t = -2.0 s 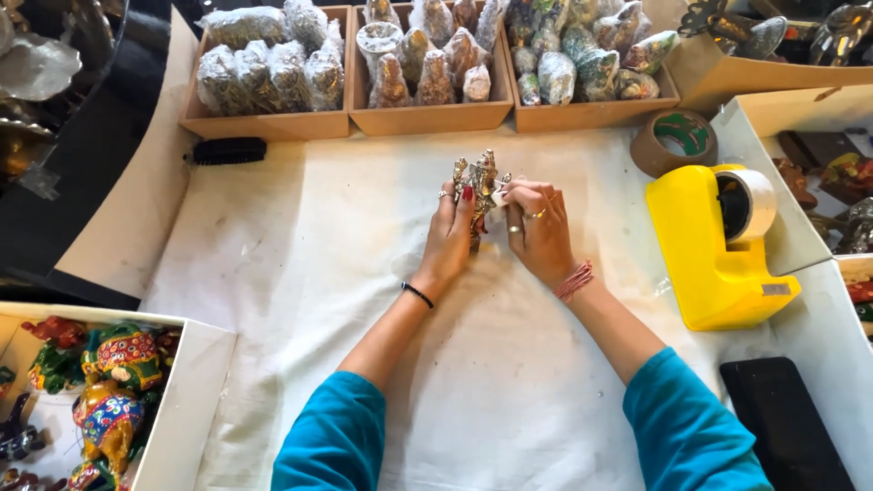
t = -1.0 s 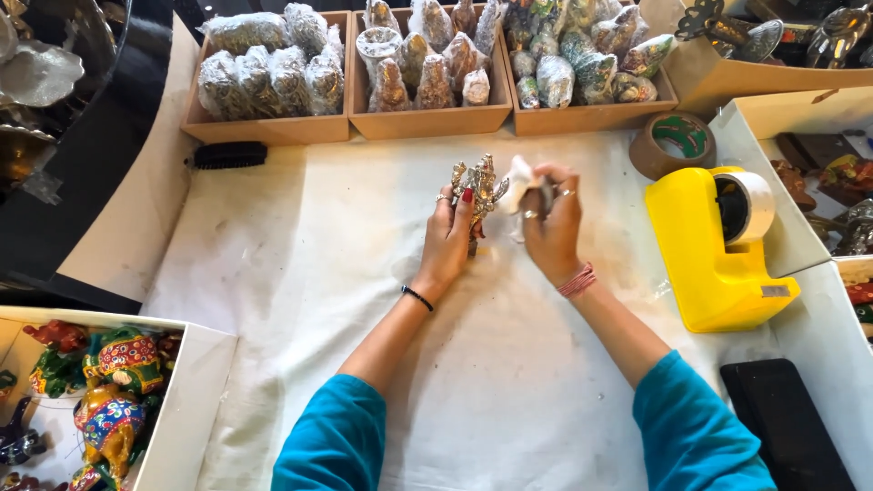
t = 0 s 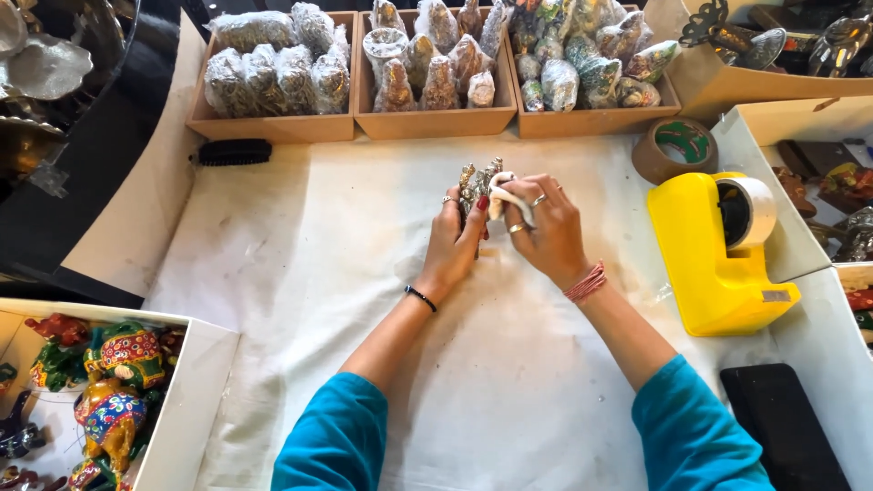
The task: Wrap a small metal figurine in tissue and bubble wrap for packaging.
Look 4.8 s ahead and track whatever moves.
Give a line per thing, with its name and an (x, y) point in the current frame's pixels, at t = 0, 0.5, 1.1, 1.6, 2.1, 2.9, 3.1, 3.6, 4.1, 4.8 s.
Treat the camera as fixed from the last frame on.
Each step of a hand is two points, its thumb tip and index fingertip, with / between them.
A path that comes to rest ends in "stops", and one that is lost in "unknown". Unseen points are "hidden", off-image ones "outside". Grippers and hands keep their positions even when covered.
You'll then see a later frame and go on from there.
small metal figurine: (479, 190) (483, 197) (479, 199) (483, 199) (477, 190) (491, 206) (491, 207) (505, 209) (491, 191) (485, 207)
white tissue: (506, 194) (508, 189) (511, 178) (512, 177) (503, 189) (516, 202) (513, 208) (516, 183) (536, 185) (531, 193)
left hand: (483, 200)/(479, 198) (498, 220)/(476, 183) (489, 215)/(472, 178) (495, 217)/(476, 180) (486, 214)/(465, 178) (509, 223)/(491, 184) (505, 225)/(488, 187) (518, 228)/(497, 192) (500, 211)/(477, 182) (503, 221)/(491, 202)
right hand: (510, 202)/(510, 184) (514, 215)/(494, 189) (503, 223)/(496, 179) (503, 219)/(501, 178) (508, 221)/(494, 184) (514, 216)/(504, 192) (517, 211)/(505, 191) (529, 181)/(510, 184) (550, 171)/(541, 162) (548, 181)/(535, 173)

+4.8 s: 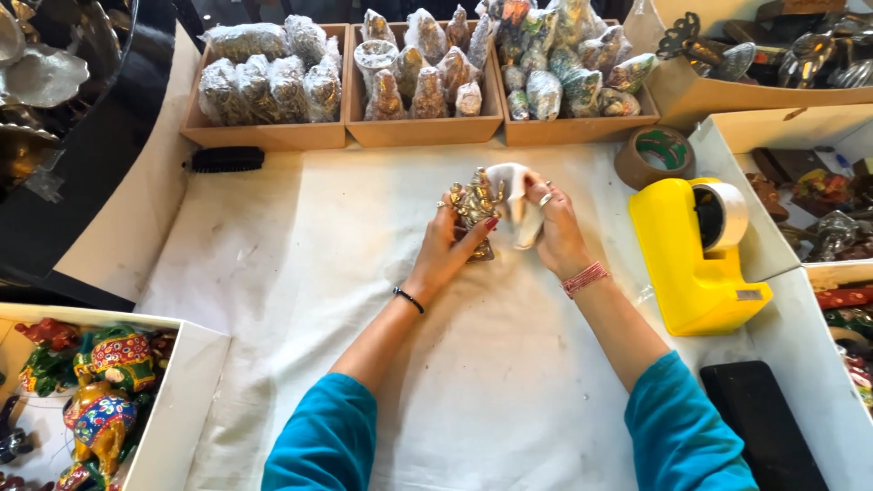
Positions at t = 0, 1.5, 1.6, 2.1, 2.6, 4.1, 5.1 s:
small metal figurine: (473, 209) (480, 201) (480, 198) (475, 188) (469, 200) (469, 190) (469, 190)
white tissue: (517, 195) (533, 186) (522, 195) (512, 203) hidden (584, 191) (584, 191)
left hand: (490, 222)/(479, 204) (494, 224)/(478, 220) (492, 222)/(475, 209) (478, 213)/(474, 202) (473, 217)/(471, 206) outside outside
right hand: (533, 183)/(520, 176) (530, 201)/(527, 188) (528, 198)/(540, 191) (521, 219)/(519, 198) (535, 238)/(557, 181) (467, 235)/(473, 205) (466, 232)/(472, 201)

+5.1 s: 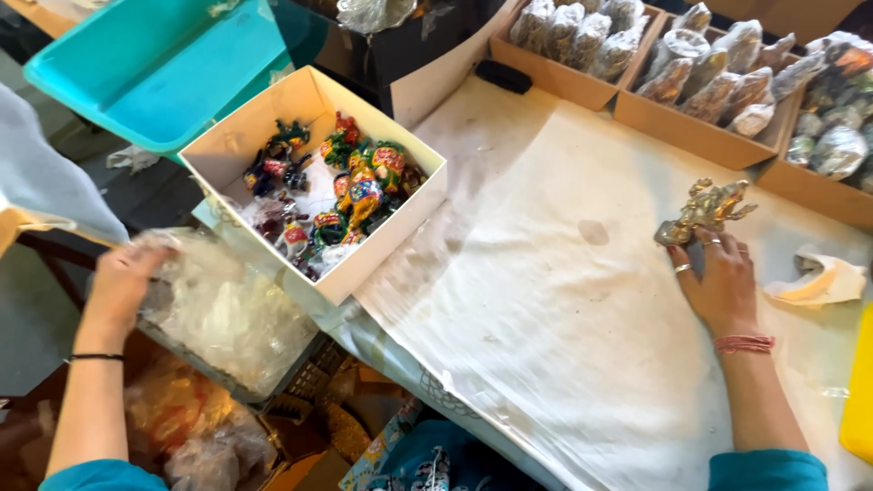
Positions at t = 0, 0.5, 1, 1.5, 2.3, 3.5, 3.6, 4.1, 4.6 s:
long bubble wrap piece: (170, 252) (124, 200) (602, 160) (603, 283) (663, 259) (669, 240) (670, 235) (655, 250) (638, 229)
square bubble wrap sheet: hidden (189, 274) (384, 237) (355, 335) (430, 282) (495, 222) stops
left hand: (163, 250)/(174, 252) (76, 188)/(101, 183) (581, 182)/(578, 165) (697, 356)/(718, 319) (455, 230)/(462, 235) (575, 165)/(572, 161) (577, 163)/(573, 160) (568, 177)/(573, 153) (530, 156)/(534, 155)
right hand: (674, 251)/(698, 228) (674, 253)/(699, 231) (703, 248)/(746, 237) (706, 267)/(691, 255) (767, 270)/(758, 269) (797, 260)/(784, 260) (807, 258)/(792, 261) (755, 301)/(749, 268) (777, 306)/(759, 259)

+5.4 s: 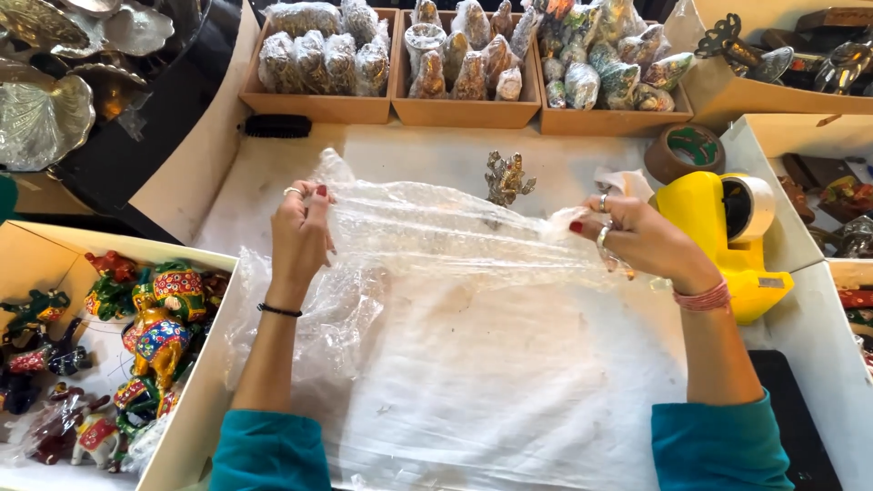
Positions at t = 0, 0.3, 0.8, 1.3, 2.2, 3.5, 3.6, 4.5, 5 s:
long bubble wrap piece: (457, 235) (496, 260) (523, 227) (544, 173) (174, 320) (201, 289) stops
square bubble wrap sheet: (311, 316) (311, 316) (300, 311) (377, 282) (396, 286) (480, 261) (485, 267) (490, 273) (488, 298)
left hand: (321, 187)/(328, 201) (365, 234)/(367, 256) (396, 285)/(355, 253) (542, 345)/(526, 287) (171, 352)/(155, 321) (486, 251)/(462, 219) (483, 253)/(471, 257) (456, 230)/(472, 239) (475, 266)/(477, 261)
right hand: (580, 227)/(575, 225) (611, 248)/(617, 241) (569, 261)/(570, 217) (591, 234)/(597, 193) (454, 328)/(425, 303) (517, 253)/(500, 262) (504, 257)/(490, 255) (542, 226)/(532, 234) (510, 251)/(510, 250)

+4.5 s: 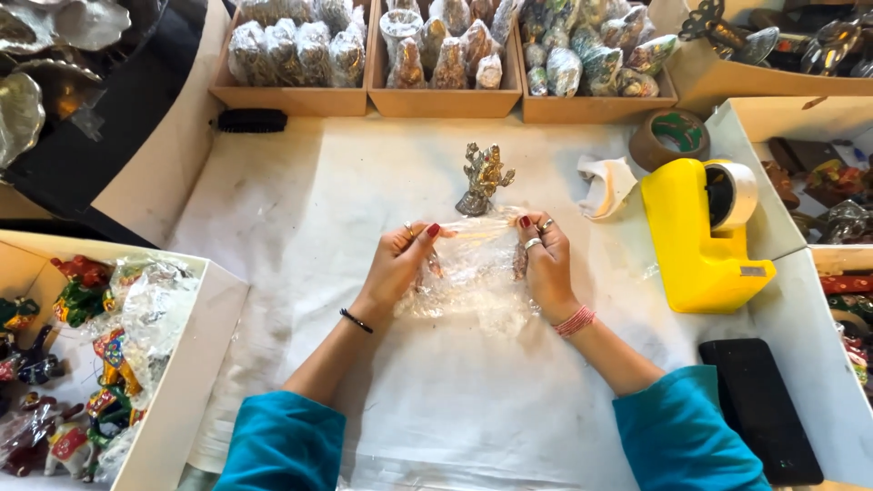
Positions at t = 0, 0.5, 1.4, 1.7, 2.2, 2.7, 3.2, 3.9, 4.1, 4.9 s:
square bubble wrap sheet: (471, 270) (469, 296) (457, 277) (476, 297) (467, 274) (457, 287) (466, 267) (457, 260) (465, 263) (478, 272)
left hand: (434, 228)/(451, 236) (454, 264)/(457, 258) (395, 214)/(402, 224) (385, 244)/(398, 284) (457, 317)/(465, 304) (525, 479)/(537, 479) (396, 254)/(341, 232) (387, 253)/(375, 257) (393, 253)/(382, 257) (503, 325)/(495, 254)
right hand: (524, 221)/(513, 229) (490, 247)/(490, 247) (505, 229)/(508, 226) (524, 216)/(513, 224) (498, 244)/(501, 225) (496, 246)/(496, 226) (522, 215)/(524, 205) (511, 261)/(516, 222) (535, 243)/(534, 210) (541, 230)/(546, 225)

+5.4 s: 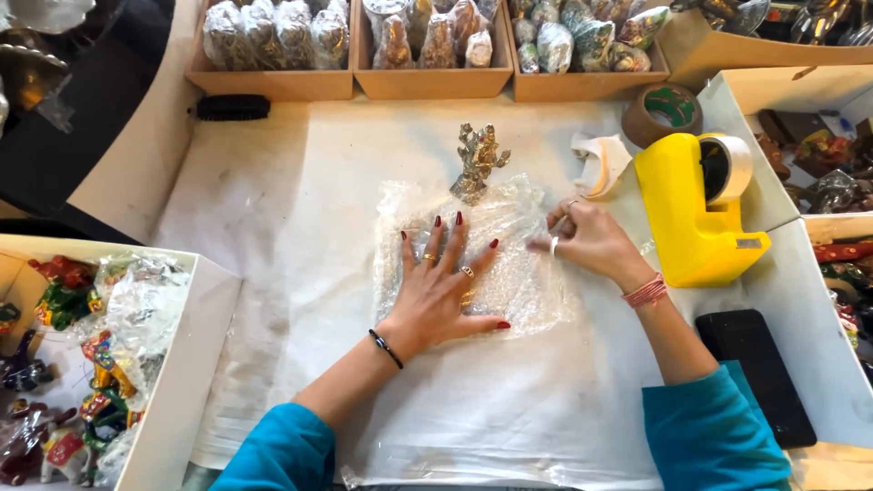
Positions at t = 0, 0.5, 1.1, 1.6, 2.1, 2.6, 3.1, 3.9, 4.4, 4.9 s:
square bubble wrap sheet: (473, 259) (464, 265) (449, 269) (462, 267) (466, 265) (461, 271) (457, 268) (453, 268) (470, 271) (470, 268)
left hand: (507, 328)/(497, 245) (505, 331)/(488, 244) (415, 234)/(378, 180) (467, 363)/(437, 242) (457, 372)/(445, 247) (449, 243)/(436, 197) (459, 258)/(427, 190) (455, 269)/(423, 190) (467, 275)/(428, 193) (466, 273)/(428, 193)
right hand: (557, 228)/(556, 220) (485, 257)/(477, 230) (474, 273)/(485, 212) (482, 271)/(495, 208) (459, 288)/(457, 230) (460, 289)/(455, 240) (449, 223)/(441, 210) (461, 277)/(442, 261) (447, 458)/(439, 445) (468, 371)/(444, 363)

